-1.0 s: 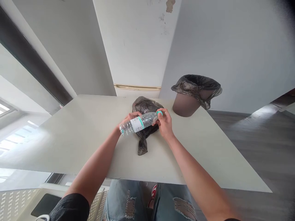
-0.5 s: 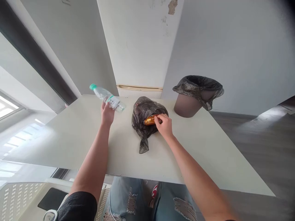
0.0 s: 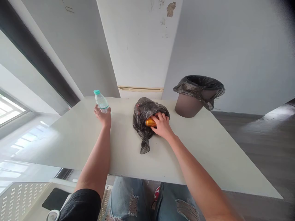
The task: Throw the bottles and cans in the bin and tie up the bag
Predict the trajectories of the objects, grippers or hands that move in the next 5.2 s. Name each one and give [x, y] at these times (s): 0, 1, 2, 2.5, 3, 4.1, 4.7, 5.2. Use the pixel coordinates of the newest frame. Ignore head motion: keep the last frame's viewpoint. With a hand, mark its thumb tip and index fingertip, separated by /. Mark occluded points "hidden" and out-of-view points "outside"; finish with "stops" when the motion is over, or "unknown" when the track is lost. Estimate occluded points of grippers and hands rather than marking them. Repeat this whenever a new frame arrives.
orange soda can: [152, 122] [152, 124] [148, 122] [117, 107] [119, 110] stops
clear plastic bottle with teal cap: hidden hidden hidden hidden hidden [127, 115] [88, 120] [89, 122]
black plastic bag: [147, 122] [147, 122] [147, 122] [149, 122] [154, 123] [152, 127] [152, 128] [155, 129]
left hand: [110, 109]/[98, 104] [110, 109]/[101, 108] [150, 132]/[148, 118] [123, 111]/[115, 105] [124, 113]/[114, 107] [130, 120]/[131, 110] [102, 124]/[85, 118] [149, 120]/[144, 111]
right hand: [152, 126]/[150, 118] [151, 124]/[151, 121] [150, 126]/[148, 117] [161, 118]/[158, 113] [166, 119]/[167, 117] [158, 114]/[156, 124] [152, 121]/[149, 112] [151, 121]/[152, 110]

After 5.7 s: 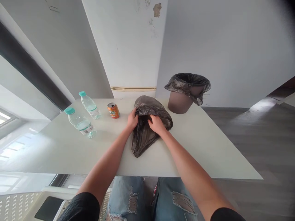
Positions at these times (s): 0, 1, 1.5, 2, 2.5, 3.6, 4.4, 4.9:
orange soda can: hidden [140, 126] [117, 125] [107, 126] stops
black plastic bag: [147, 125] hidden hidden [156, 130] [153, 131] [149, 138] [152, 132] [149, 133]
right hand: [148, 120]/[145, 116] [148, 116]/[142, 116] [113, 128]/[117, 119] [134, 123]/[133, 117] [168, 133]/[170, 126] [167, 118]/[168, 120] [177, 117]/[177, 116] [177, 118]/[178, 119]

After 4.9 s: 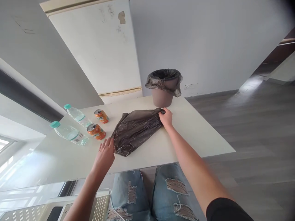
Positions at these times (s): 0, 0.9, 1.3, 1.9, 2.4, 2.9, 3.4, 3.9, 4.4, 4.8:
black plastic bag: [136, 131] [134, 131] [140, 128] [144, 127] [134, 128] [135, 127] [135, 144] [133, 143] [133, 141] [133, 139]
left hand: [113, 146]/[115, 137] [140, 120]/[135, 114] [128, 119]/[124, 114] [144, 127]/[141, 117] [132, 119]/[133, 114] [138, 122]/[140, 121] [137, 177]/[139, 157] [126, 160]/[130, 158] [129, 149]/[131, 142] [129, 143]/[131, 140]
right hand: [160, 112]/[161, 113] [159, 113]/[159, 116] [173, 112]/[172, 113] [167, 108]/[168, 109] [135, 134]/[136, 120] [134, 137]/[136, 123] [141, 168]/[138, 146] [151, 158]/[145, 158] [145, 140]/[141, 136] [147, 146]/[144, 141]

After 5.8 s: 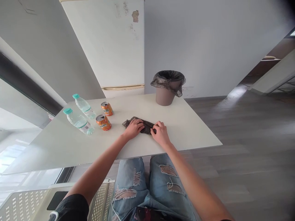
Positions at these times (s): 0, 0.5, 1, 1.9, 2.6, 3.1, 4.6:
black plastic bag: [143, 126] [144, 124] [143, 126] [142, 138] [140, 132] [141, 132] [134, 126]
left hand: [144, 126]/[144, 127] [147, 126]/[148, 124] [141, 116]/[139, 115] [137, 130]/[140, 124] [134, 129]/[138, 128] [138, 134]/[140, 132] [132, 123]/[134, 125]
right hand: [151, 129]/[152, 132] [151, 127]/[152, 129] [149, 135]/[146, 130] [147, 155]/[138, 153] [134, 127]/[134, 127] [141, 124]/[140, 122] [134, 130]/[132, 122]

